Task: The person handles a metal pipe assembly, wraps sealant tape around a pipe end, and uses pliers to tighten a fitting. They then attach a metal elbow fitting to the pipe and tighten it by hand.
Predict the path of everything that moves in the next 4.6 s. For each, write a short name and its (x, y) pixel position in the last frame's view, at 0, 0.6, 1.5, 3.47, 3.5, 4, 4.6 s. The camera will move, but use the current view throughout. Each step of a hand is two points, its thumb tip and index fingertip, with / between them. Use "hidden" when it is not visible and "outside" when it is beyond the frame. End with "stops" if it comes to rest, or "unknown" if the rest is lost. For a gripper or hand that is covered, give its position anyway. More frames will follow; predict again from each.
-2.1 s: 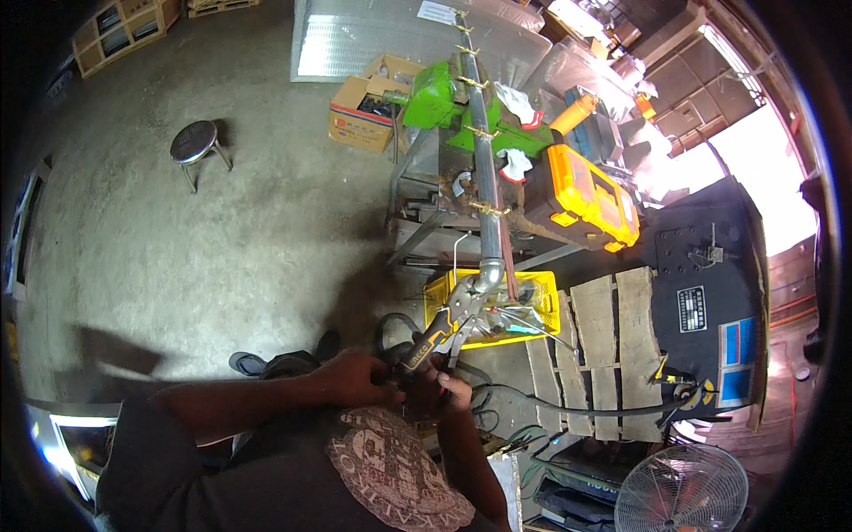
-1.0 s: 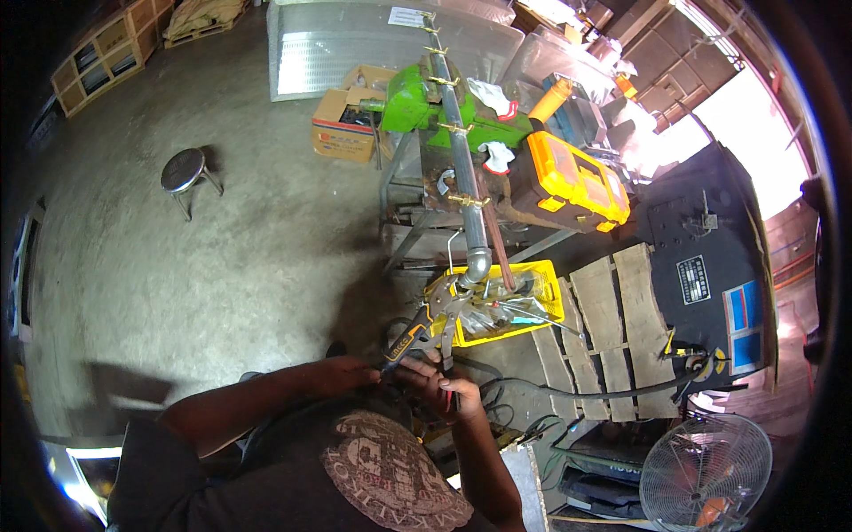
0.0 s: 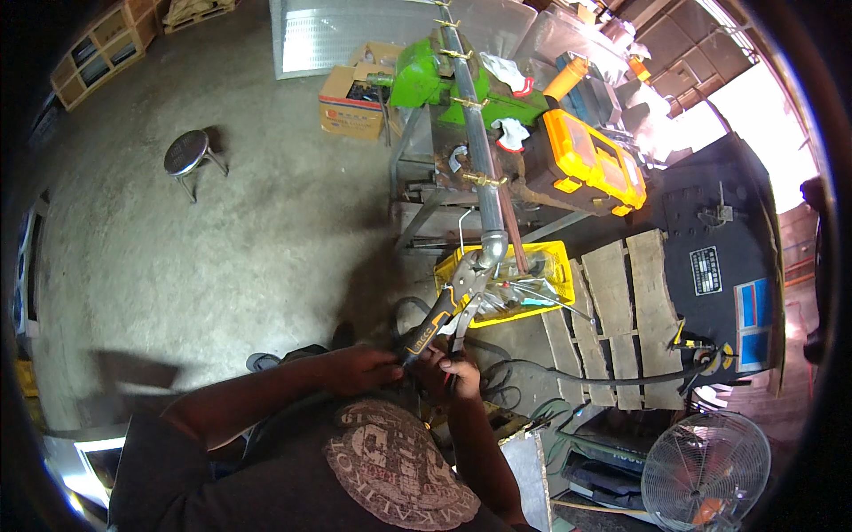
locking pliers with black and yellow handle: (450, 306) (445, 304) (449, 304) (394, 255) (393, 256) (420, 301) (425, 307)
left hand: (400, 373)/(392, 379) (399, 371)/(386, 359) (398, 373)/(385, 375) (328, 281)/(320, 268) (327, 284)/(319, 271) (356, 286)/(361, 273) (388, 374)/(398, 344)
right hand: (445, 366)/(426, 346) (437, 359)/(402, 333) (435, 337)/(420, 317) (409, 286)/(378, 262) (398, 289)/(380, 259) (387, 337)/(376, 313) (400, 339)/(403, 321)

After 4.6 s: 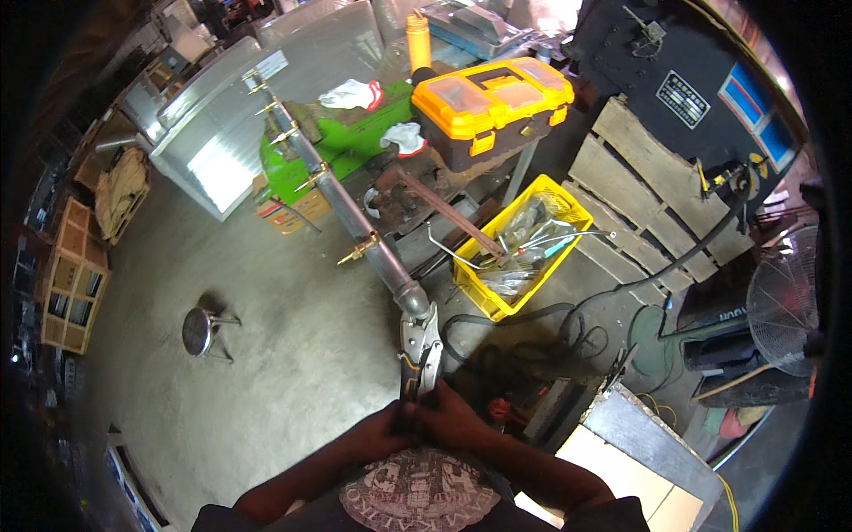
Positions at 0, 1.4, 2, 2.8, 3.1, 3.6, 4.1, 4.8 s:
locking pliers with black and yellow handle: (418, 364) (387, 352) (382, 353) (384, 359) (394, 362) (470, 341) (426, 255) (393, 258)
left hand: (418, 439)/(418, 405) (384, 417)/(378, 399) (380, 425)/(344, 377) (407, 433)/(346, 370) (374, 406)/(342, 356) (349, 209)/(342, 186) (366, 190)/(356, 193) (368, 207)/(375, 179)
right hand: (407, 409)/(409, 386) (398, 404)/(387, 362) (379, 394)/(365, 380) (362, 378)/(357, 380) (388, 394)/(371, 377) (512, 371)/(531, 325) (443, 175)/(426, 177) (405, 203)/(390, 202)

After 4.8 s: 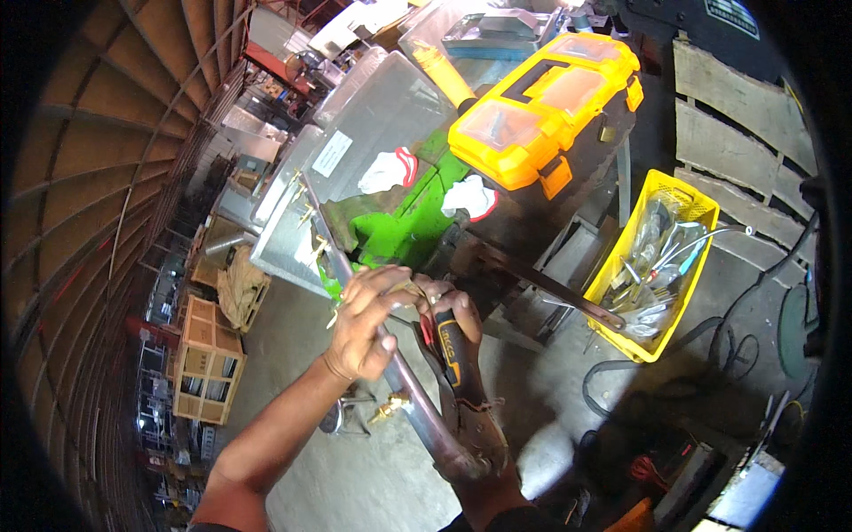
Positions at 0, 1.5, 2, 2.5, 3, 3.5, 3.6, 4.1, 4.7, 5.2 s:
locking pliers with black and yellow handle: (461, 379) (450, 380) (443, 396) (445, 415) (452, 415) (448, 421) (452, 418) (440, 420) (444, 423) (456, 480)
left hand: (399, 339)/(409, 291) (422, 307)/(421, 291) (416, 299)/(414, 286) (384, 392)/(390, 383) (383, 415)/(399, 401) (381, 422)/(385, 402) (380, 428)/(387, 404) (374, 449)/(399, 392) (438, 345)/(436, 325) (426, 341)/(425, 326)
right hand: (467, 302)/(443, 310) (404, 366)/(398, 353) (395, 395)/(386, 389) (410, 416)/(418, 407) (404, 422)/(414, 418) (401, 430)/(420, 421) (407, 428)/(425, 415) (408, 416)/(414, 399) (424, 421)/(402, 410) (441, 492)/(416, 497)

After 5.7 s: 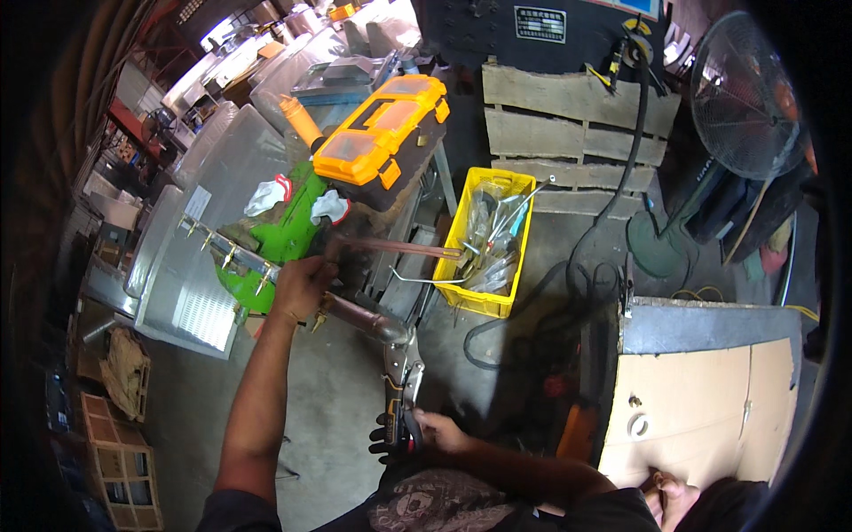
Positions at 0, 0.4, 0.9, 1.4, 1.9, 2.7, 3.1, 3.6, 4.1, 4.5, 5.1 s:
locking pliers with black and yellow handle: (401, 386) (410, 379) (422, 380) (437, 384) (469, 360) (517, 329) (494, 338) (466, 349) (486, 348) (478, 340) (471, 285)
left hand: (330, 270)/(324, 273) (406, 307)/(394, 305) (390, 317)/(375, 318) (423, 405)/(420, 392) (492, 396)/(509, 393) (550, 336)/(565, 335) (539, 379)/(535, 374) (415, 313)/(399, 312) (405, 288)/(389, 285) (413, 286)/(394, 277) (413, 296)/(397, 296)
right hand: (412, 411)/(378, 421) (402, 425)/(389, 418) (436, 424)/(420, 429) (465, 366)/(459, 340) (374, 314)/(366, 292) (374, 309)/(357, 283) (435, 316)/(433, 289) (545, 343)/(552, 334) (564, 335)/(575, 325) (560, 317)/(566, 310) (543, 229)/(540, 223)

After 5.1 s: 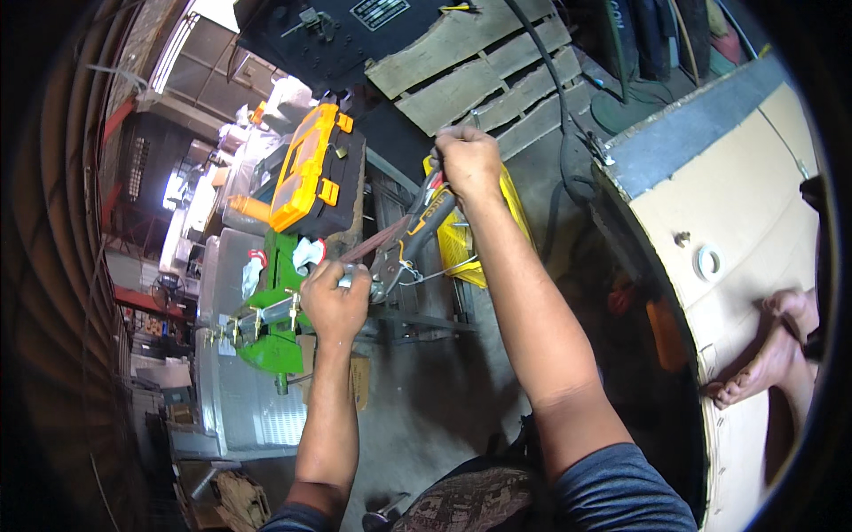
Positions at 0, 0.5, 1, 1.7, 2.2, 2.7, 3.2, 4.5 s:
locking pliers with black and yellow handle: (414, 231) (400, 234) (421, 246) (439, 249) (414, 238) (411, 242) (366, 246) (332, 274)
left hand: (361, 270)/(349, 280) (369, 288)/(359, 294) (246, 336)/(234, 345) (277, 317)/(245, 349) (271, 336)/(247, 351) (272, 332)/(246, 343) (269, 328)/(243, 346) (282, 316)/(266, 340)
right hand: (437, 137)/(435, 136) (393, 148)/(390, 153) (421, 162)/(416, 166) (434, 164)/(431, 193) (416, 156)/(420, 172) (396, 173)/(401, 186) (342, 205)/(351, 217) (317, 263)/(332, 274)

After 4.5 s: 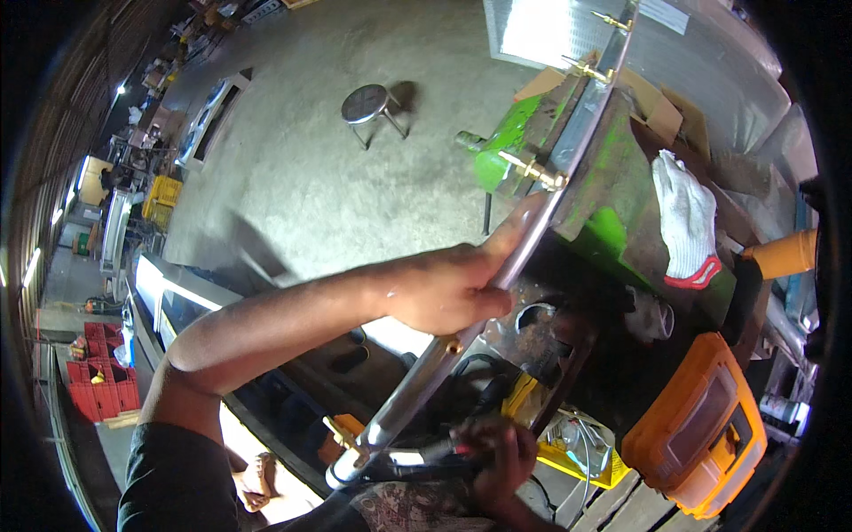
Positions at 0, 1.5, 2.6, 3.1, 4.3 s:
locking pliers with black and yellow handle: (429, 459) (401, 387) (432, 422) (415, 425) (377, 438)
left hand: (506, 305)/(520, 203) (443, 314)/(551, 328) (559, 347)/(552, 422) (542, 350)/(542, 416) (471, 338)/(472, 359)
right hand: (510, 429)/(479, 428) (398, 372)/(522, 388) (501, 378)/(523, 402) (501, 380)/(514, 394) (484, 333)/(511, 393)

